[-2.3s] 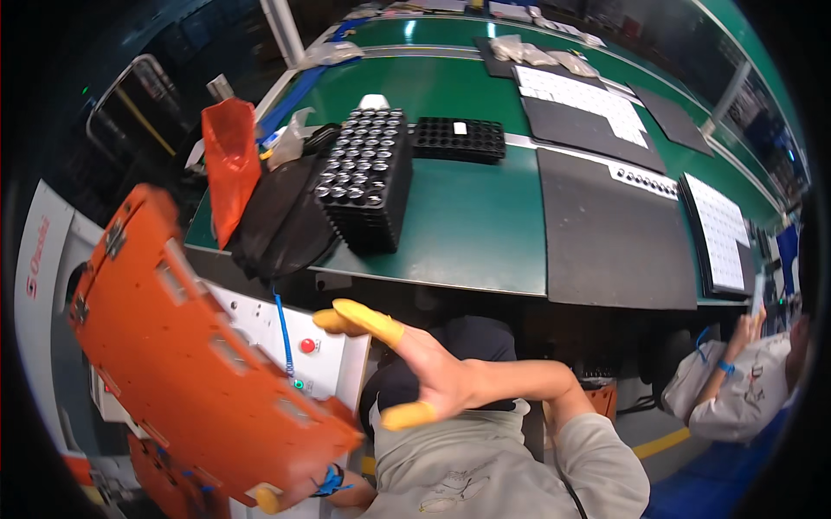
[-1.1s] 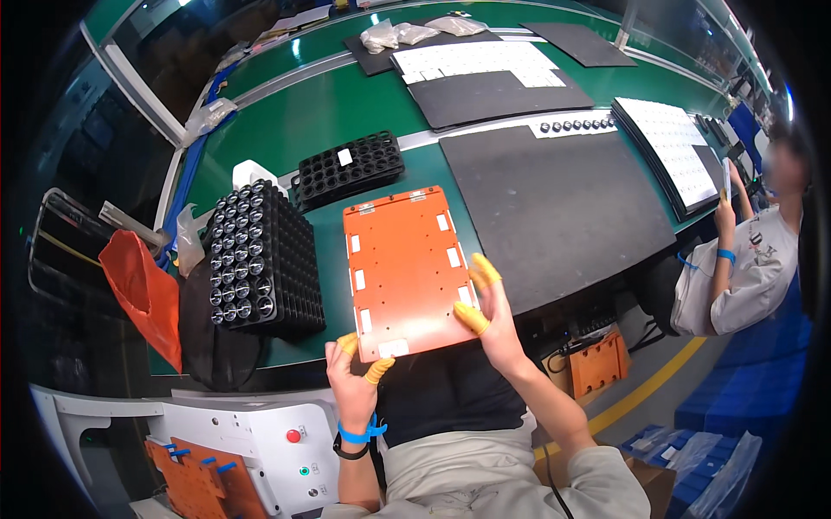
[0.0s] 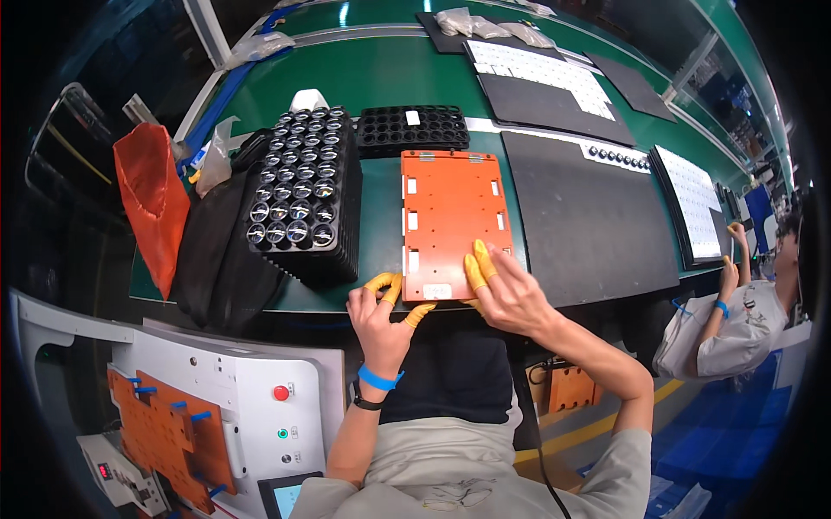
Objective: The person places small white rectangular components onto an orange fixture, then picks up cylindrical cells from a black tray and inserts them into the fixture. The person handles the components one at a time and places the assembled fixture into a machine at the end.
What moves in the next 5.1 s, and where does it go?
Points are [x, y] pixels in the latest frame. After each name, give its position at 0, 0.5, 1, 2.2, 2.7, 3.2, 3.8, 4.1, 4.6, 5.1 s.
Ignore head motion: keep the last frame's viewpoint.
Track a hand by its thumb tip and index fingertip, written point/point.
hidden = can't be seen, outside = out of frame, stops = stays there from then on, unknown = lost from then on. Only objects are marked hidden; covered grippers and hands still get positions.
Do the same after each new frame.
orange hinged fixture: [452, 224] [454, 182] [448, 176] stops
white square plate with round black cell: hidden [489, 187] [481, 186] [566, 207] [566, 207] [566, 207] [566, 207] [566, 207] [564, 195] [564, 149]
white square plate with round black cell: hidden [492, 221] [492, 221] [585, 223] [579, 152] stops
left hand: [430, 304]/[401, 281] [428, 303]/[398, 281] [425, 306]/[394, 286] [417, 308]/[375, 287] [414, 315]/[371, 298] [414, 327]/[368, 307] [413, 322]/[371, 304] [415, 318]/[374, 299] stops
right hand: [481, 292]/[478, 257] [490, 89]/[486, 94] [488, 182]/[511, 184] [579, 230]/[596, 228] [584, 160]/[585, 148] [579, 155]/[584, 145] [575, 152]/[578, 146] [578, 147]/[585, 138] [572, 199]/[575, 187] [570, 150]/[570, 137]

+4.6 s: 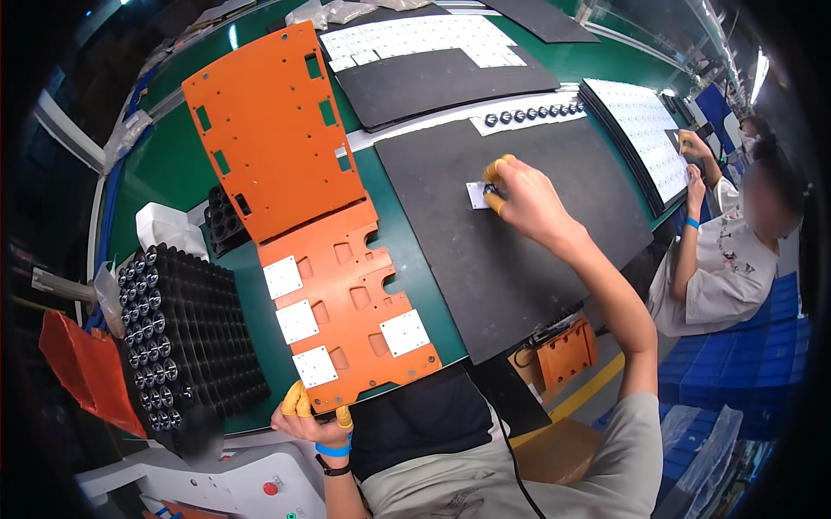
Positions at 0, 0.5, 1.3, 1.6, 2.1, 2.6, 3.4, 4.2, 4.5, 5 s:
white square plate with round black cell: [483, 195] [471, 128] [480, 124] stops
white square plate with round black cell: [404, 332] [404, 332] [405, 330] [431, 240] [493, 199] [458, 132] stops
white square plate with round black cell: [296, 322] [296, 322] [296, 322] [296, 322] [296, 322] [296, 322] [296, 322] [302, 312] [352, 320] [443, 130]
white square plate with round black cell: [314, 367] [314, 367] [314, 367] [314, 367] [314, 367] [314, 367] [314, 367] [325, 358] [357, 377] [384, 401]
left hand: [348, 402]/[305, 387] [348, 399]/[306, 386] [373, 370]/[325, 344] [378, 349]/[322, 317] [380, 349]/[322, 317] [381, 352]/[323, 321] [324, 355]/[283, 330] [288, 310]/[286, 311] [329, 319]/[353, 304] [345, 336]/[348, 304]
right hand: [496, 194]/[495, 178] [480, 126]/[475, 110] [416, 322]/[435, 329] [457, 243]/[471, 242] [503, 198]/[505, 181] [458, 131]/[462, 116] [360, 301]/[382, 288] [351, 300]/[369, 287] [367, 327]/[364, 295] [444, 136]/[449, 121]

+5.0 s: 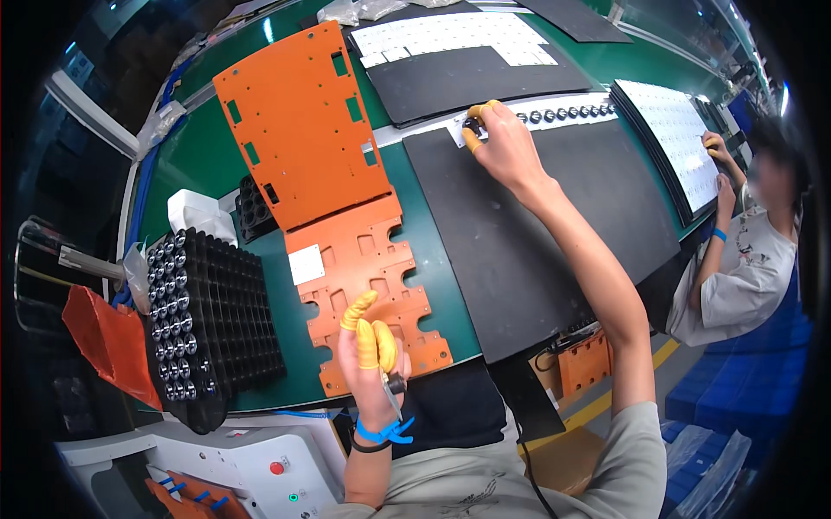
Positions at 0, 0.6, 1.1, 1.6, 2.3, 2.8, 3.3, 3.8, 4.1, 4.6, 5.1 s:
white square plate with round black cell: [392, 389] [393, 389] [397, 389] [401, 392] [373, 360] [408, 239] [448, 133] stops
white square plate with round black cell: [306, 263] [306, 263] [306, 263] [306, 263] [306, 263] [306, 263] [310, 257] [312, 258] [319, 260] [395, 260] [438, 139]
left hand: [361, 324]/[367, 293] [365, 324]/[380, 295] [370, 322]/[380, 289] [378, 323]/[383, 289] [363, 312]/[381, 283] [343, 284]/[310, 255] [314, 262]/[292, 263] [293, 257]/[289, 264] [295, 262]/[300, 265] [373, 258]/[402, 253] [427, 283]/[417, 271]
right hand: [469, 133]/[475, 119] [472, 133]/[480, 120] [470, 132]/[478, 118] [466, 130]/[467, 119] [388, 371]/[380, 332] [440, 250]/[438, 224] [459, 135]/[457, 121] [453, 133]/[459, 118] [409, 172]/[414, 145] [400, 283]/[407, 247] [441, 148]/[439, 128]

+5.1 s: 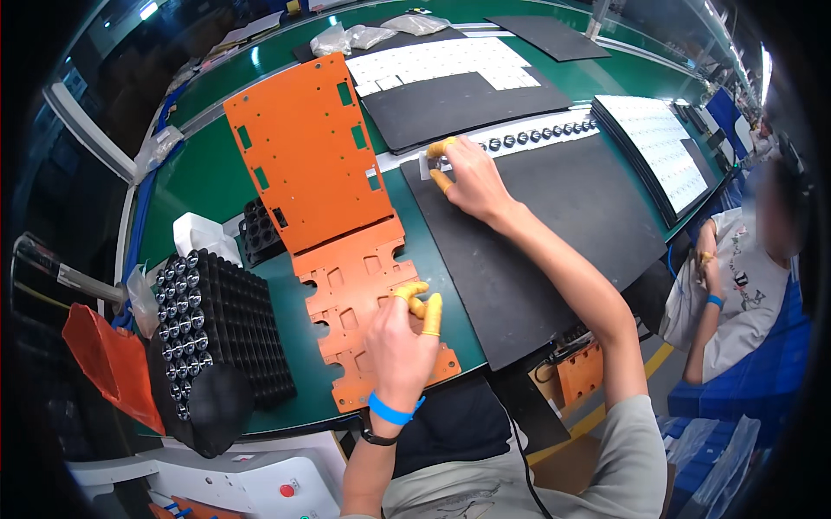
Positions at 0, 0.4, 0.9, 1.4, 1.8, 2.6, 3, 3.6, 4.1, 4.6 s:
bunch of flat white square plates: [510, 78] [510, 78] [510, 78] [507, 80] [508, 84] [434, 114] [437, 108] stops
left hand: [432, 300]/[421, 289] [442, 307]/[429, 292] [443, 309]/[429, 295] [452, 314]/[438, 299] [455, 318]/[443, 300] [451, 314]/[436, 302] stops
right hand: [438, 173]/[436, 154] [435, 167]/[431, 157] [425, 164]/[429, 147] [493, 72]/[525, 68] [490, 79]/[522, 72] [414, 118]/[440, 92] [377, 149]/[409, 111] [394, 148]/[392, 138] [415, 139]/[416, 134] [414, 149]/[415, 144]

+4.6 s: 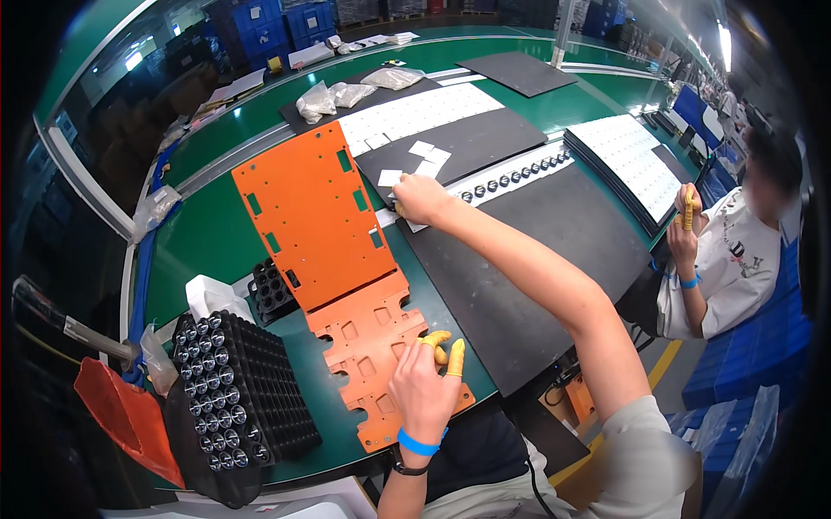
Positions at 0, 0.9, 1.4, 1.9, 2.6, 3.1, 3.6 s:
left hand: [458, 347]/[447, 340] [449, 350]/[439, 342] [454, 348]/[443, 340] [460, 347]/[448, 340] [465, 351]/[451, 342] [476, 355]/[459, 346] [475, 361]/[459, 350]
right hand: [405, 203]/[405, 199] [374, 203]/[375, 192] [414, 169]/[413, 167] [430, 176]/[432, 173] [421, 165]/[420, 160] [451, 153]/[441, 141] [444, 157]/[440, 149]

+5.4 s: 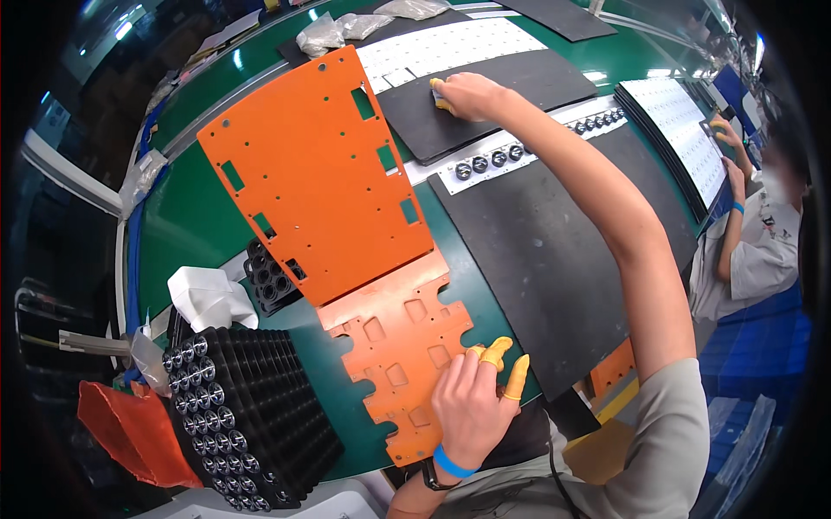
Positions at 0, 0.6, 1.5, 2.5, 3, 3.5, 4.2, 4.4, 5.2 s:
bunch of flat white square plates: [438, 93] [418, 77] [445, 117] [464, 358] [431, 410] [442, 407] [452, 404] [456, 404] [415, 489]
left hand: [520, 360]/[504, 348] [517, 359]/[503, 346] [494, 344]/[475, 319] [438, 321]/[478, 308] [396, 390]/[435, 376] [408, 397]/[451, 388] [436, 396]/[465, 391] [456, 407]/[468, 375] [381, 472]/[417, 464]
right hand: [447, 104]/[443, 90] [427, 82]/[426, 71] [448, 136]/[427, 104] [525, 317]/[531, 273] [558, 67]/[581, 61] [568, 73]/[586, 72] [573, 71]/[588, 56] [543, 91]/[546, 69] [273, 441]/[276, 412]

